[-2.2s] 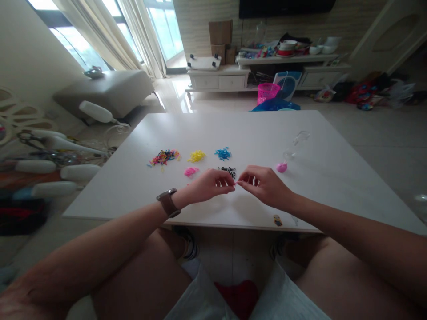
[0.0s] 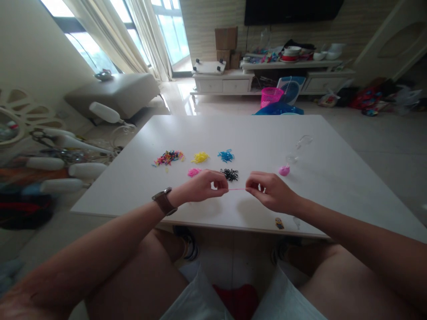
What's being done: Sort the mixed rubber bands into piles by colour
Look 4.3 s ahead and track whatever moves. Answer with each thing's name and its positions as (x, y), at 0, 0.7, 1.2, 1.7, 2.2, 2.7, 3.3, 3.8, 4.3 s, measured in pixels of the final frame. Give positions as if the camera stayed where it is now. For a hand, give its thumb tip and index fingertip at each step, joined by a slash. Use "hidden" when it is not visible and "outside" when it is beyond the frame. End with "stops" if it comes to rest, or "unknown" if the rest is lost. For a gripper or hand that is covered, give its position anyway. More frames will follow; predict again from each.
pink rubber band: (237, 189) (240, 192) (239, 196) (231, 189) (236, 192) (201, 165) hidden hidden hidden
left hand: (226, 191)/(225, 194) (232, 198)/(233, 193) (236, 198)/(236, 201) (230, 190)/(229, 194) (233, 193)/(233, 197) (204, 166)/(203, 167) (186, 163)/(184, 163) (170, 167)/(167, 165) (175, 164)/(170, 165)
right hand: (248, 189)/(250, 194) (245, 193)/(248, 198) (245, 197)/(246, 200) (252, 187)/(254, 192) (241, 193)/(239, 196) (245, 182)/(244, 186) (247, 188)/(245, 192) (248, 190)/(247, 194) (247, 192)/(246, 196)

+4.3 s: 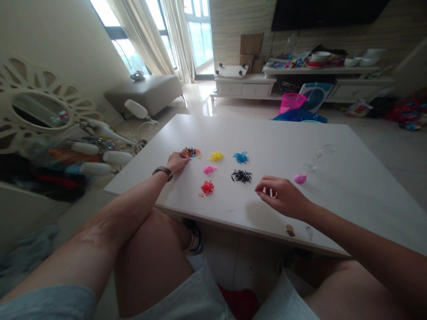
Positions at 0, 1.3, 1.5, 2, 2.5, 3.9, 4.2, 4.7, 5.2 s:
red rubber band: hidden (219, 170) (240, 182) (248, 190) (252, 189) (252, 185) (254, 186) (251, 184) (246, 181)
left hand: (192, 161)/(188, 161) (223, 169)/(224, 168) (242, 182)/(241, 184) (251, 191)/(250, 192) (250, 189)/(245, 187) (249, 179)/(248, 184) (254, 185)/(249, 186) (249, 183)/(244, 184) (244, 178)/(240, 180)
right hand: (260, 194)/(259, 197) (255, 192)/(255, 195) (251, 190)/(252, 189) (251, 194)/(250, 195) (255, 191)/(253, 193) (257, 188)/(256, 191) (257, 189)/(256, 191) (258, 186)/(257, 189) (261, 184)/(260, 187)

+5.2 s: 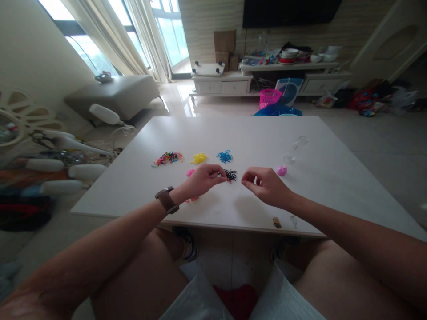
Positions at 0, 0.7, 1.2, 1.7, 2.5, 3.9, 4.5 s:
red rubber band: (229, 180) (190, 189) hidden hidden hidden hidden hidden
yellow rubber band: hidden hidden (209, 188) (229, 202) hidden (238, 196) hidden
black rubber band: hidden hidden hidden (224, 195) (225, 190) (227, 198) (229, 203)
left hand: (227, 178)/(223, 180) (189, 190)/(189, 187) (216, 170)/(224, 180) (234, 177)/(240, 189) (226, 168)/(242, 179) (213, 160)/(250, 174) (215, 165)/(251, 177)
right hand: (244, 182)/(243, 185) (249, 187)/(248, 190) (242, 190)/(240, 193) (232, 204)/(231, 204) (239, 193)/(230, 193) (240, 207)/(233, 210) (239, 208)/(236, 213)

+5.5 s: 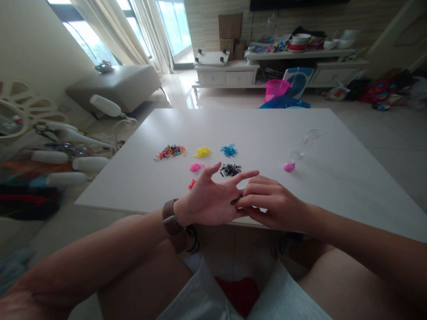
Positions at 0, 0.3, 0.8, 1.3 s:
left hand: (223, 163)/(260, 174) (225, 164)/(260, 174) (243, 185)/(246, 190) (245, 183)/(241, 187)
right hand: (245, 208)/(242, 214) (245, 208)/(242, 214) (248, 190)/(239, 186) (248, 183)/(246, 183)

